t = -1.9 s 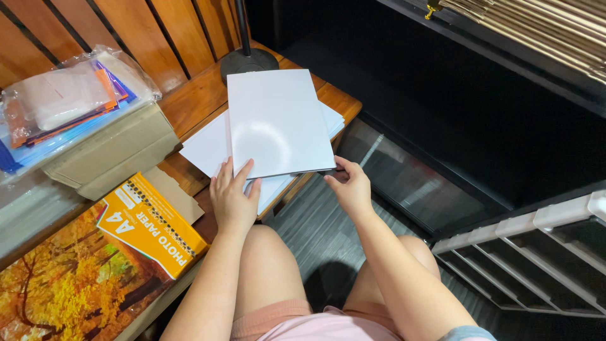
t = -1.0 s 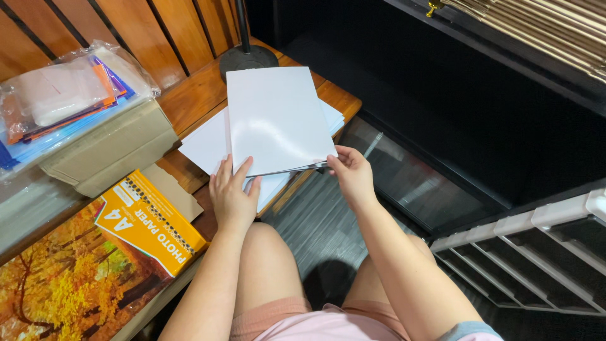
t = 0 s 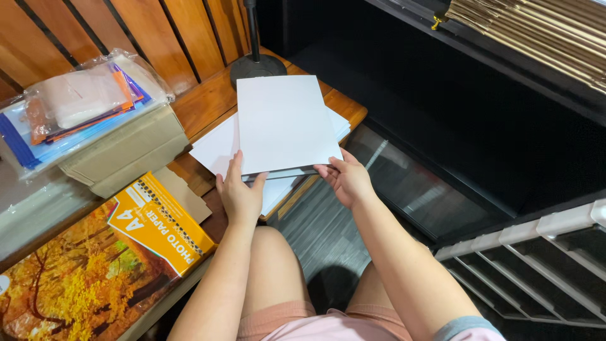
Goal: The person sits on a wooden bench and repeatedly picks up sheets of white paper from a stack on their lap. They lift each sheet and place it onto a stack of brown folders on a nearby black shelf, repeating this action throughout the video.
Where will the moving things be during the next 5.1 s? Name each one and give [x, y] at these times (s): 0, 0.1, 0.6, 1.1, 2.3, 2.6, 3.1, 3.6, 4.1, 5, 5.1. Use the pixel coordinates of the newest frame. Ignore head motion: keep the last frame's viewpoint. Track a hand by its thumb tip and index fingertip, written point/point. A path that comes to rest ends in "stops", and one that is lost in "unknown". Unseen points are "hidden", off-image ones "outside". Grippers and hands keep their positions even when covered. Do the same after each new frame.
glossy white paper sheet: [285, 122] [284, 122] [285, 123] [286, 124] [288, 136] [289, 136] [288, 135] [288, 134] [288, 133] outside outside
left hand: [267, 174]/[239, 153] [264, 174]/[245, 154] [278, 180]/[253, 154] [272, 180]/[252, 157] [239, 207]/[255, 187] [239, 195]/[243, 173] [261, 196]/[240, 171] [268, 201]/[239, 173] [266, 199]/[242, 171] [357, 107]/[316, 43] [396, 79]/[358, 13]
right hand: [332, 158]/[336, 149] [332, 158]/[337, 148] [332, 156]/[340, 143] [332, 158]/[341, 144] [339, 183]/[345, 165] [342, 172]/[344, 162] [334, 173]/[340, 157] [340, 168]/[339, 162] [336, 173]/[336, 155] [518, 85]/[524, 42] [575, 65]/[587, 17]

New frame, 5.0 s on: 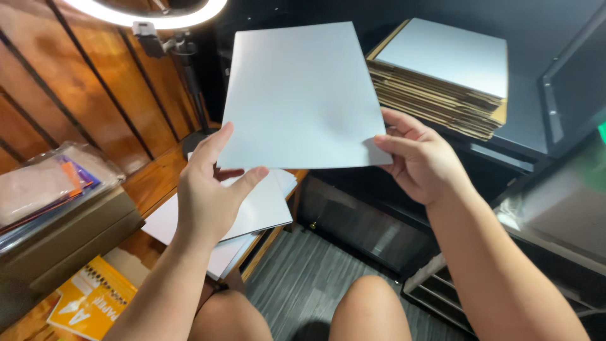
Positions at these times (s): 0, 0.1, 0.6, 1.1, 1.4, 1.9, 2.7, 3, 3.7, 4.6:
glossy white paper sheet: [299, 92] [328, 74] [445, 24] [469, 23] [466, 27] [461, 38] [459, 45] [458, 48] [458, 49] [452, 55]
left hand: [265, 169]/[228, 128] [287, 147]/[254, 106] [385, 77]/[368, 39] [410, 55]/[396, 22] [406, 59]/[394, 30] [406, 66]/[393, 40] [407, 66]/[390, 45] [407, 67]/[390, 47] [402, 68]/[389, 52] [331, 186]/[332, 172]
right hand: [377, 139]/[375, 111] [404, 123]/[404, 94] [498, 84]/[508, 59] [509, 69]/[521, 49] [502, 69]/[512, 49] [501, 75]/[509, 56] [497, 78]/[511, 62] [498, 77]/[507, 68] [492, 81]/[505, 72] [450, 151]/[452, 143]

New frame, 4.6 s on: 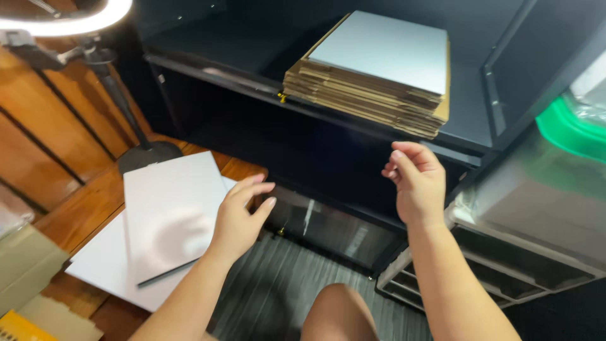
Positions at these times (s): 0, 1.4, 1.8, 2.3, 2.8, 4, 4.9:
glossy white paper sheet: [174, 212] [174, 212] [174, 212] [174, 212] [174, 212] [174, 212] [158, 211]
left hand: [273, 201]/[273, 186] [168, 269]/[153, 252] [166, 270]/[151, 253] [165, 269]/[151, 255] [165, 268]/[151, 255] [165, 267]/[148, 256] [165, 265]/[145, 254]
right hand: [395, 153]/[397, 144] [217, 251]/[217, 227] [218, 249]/[220, 227] [218, 249]/[220, 227] [214, 248]/[218, 228] [213, 246]/[215, 232] [216, 242]/[232, 221]

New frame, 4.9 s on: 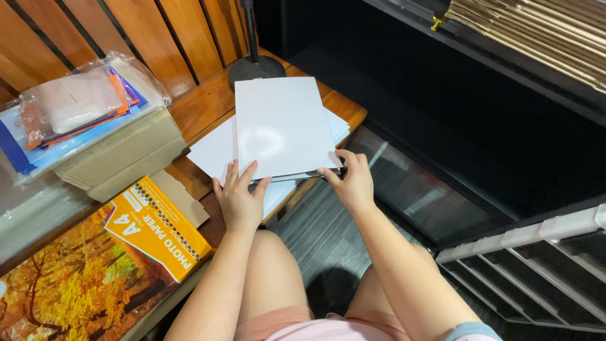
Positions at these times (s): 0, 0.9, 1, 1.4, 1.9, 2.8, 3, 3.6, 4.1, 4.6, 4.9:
glossy white paper sheet: [283, 125] [283, 127] [283, 127] [283, 127] [284, 128] [291, 135] stops
left hand: [271, 179]/[255, 163] [273, 182]/[249, 163] [273, 183]/[249, 163] [273, 182]/[248, 163] [274, 184]/[248, 163] stops
right hand: [319, 171]/[337, 154] [330, 162]/[337, 149] [330, 162]/[337, 149] [330, 162]/[337, 148] [330, 163]/[338, 147] [335, 172]/[340, 153] [336, 175]/[341, 159] [340, 166]/[343, 159] stops

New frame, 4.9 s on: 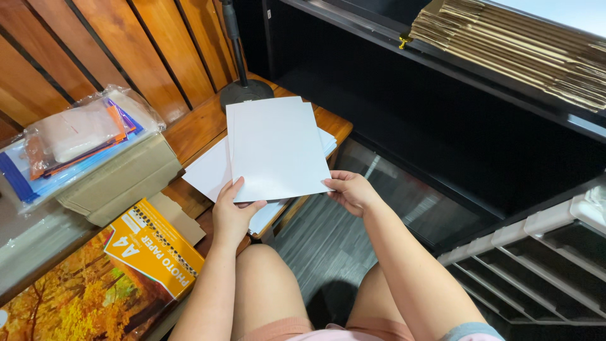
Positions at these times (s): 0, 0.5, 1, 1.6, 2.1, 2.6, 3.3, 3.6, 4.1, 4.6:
glossy white paper sheet: [277, 150] [276, 136] [336, 67] outside outside outside outside outside stops
left hand: [265, 202]/[240, 180] [260, 198]/[233, 171] [294, 143]/[258, 102] [427, 23]/outside outside outside [512, 0]/outside outside outside outside
right hand: [322, 180]/[323, 174] [326, 171]/[329, 155] [402, 108]/[408, 85] [597, 17]/outside outside outside outside outside outside outside

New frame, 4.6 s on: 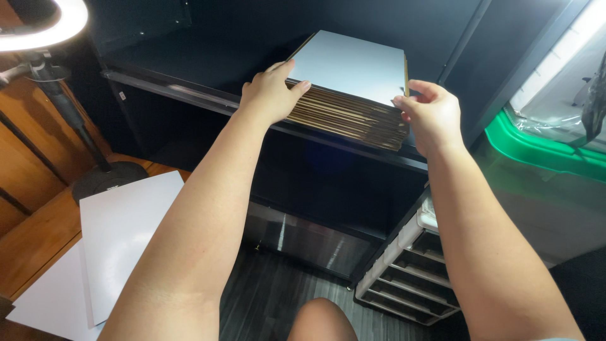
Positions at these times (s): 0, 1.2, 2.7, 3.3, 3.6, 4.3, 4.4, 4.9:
glossy white paper sheet: [352, 64] [350, 85] [350, 85] [350, 85] [350, 85] hidden hidden hidden
left hand: [306, 81]/[292, 61] [299, 89]/[280, 62] [244, 231]/[238, 213] [142, 304]/[123, 288] [135, 305]/[100, 289] [138, 303]/[123, 284] stops
right hand: [394, 98]/[408, 84] [388, 115]/[407, 101] [376, 147]/[384, 141] [230, 242]/[225, 235] [183, 283]/[178, 258] [177, 282]/[177, 258] stops

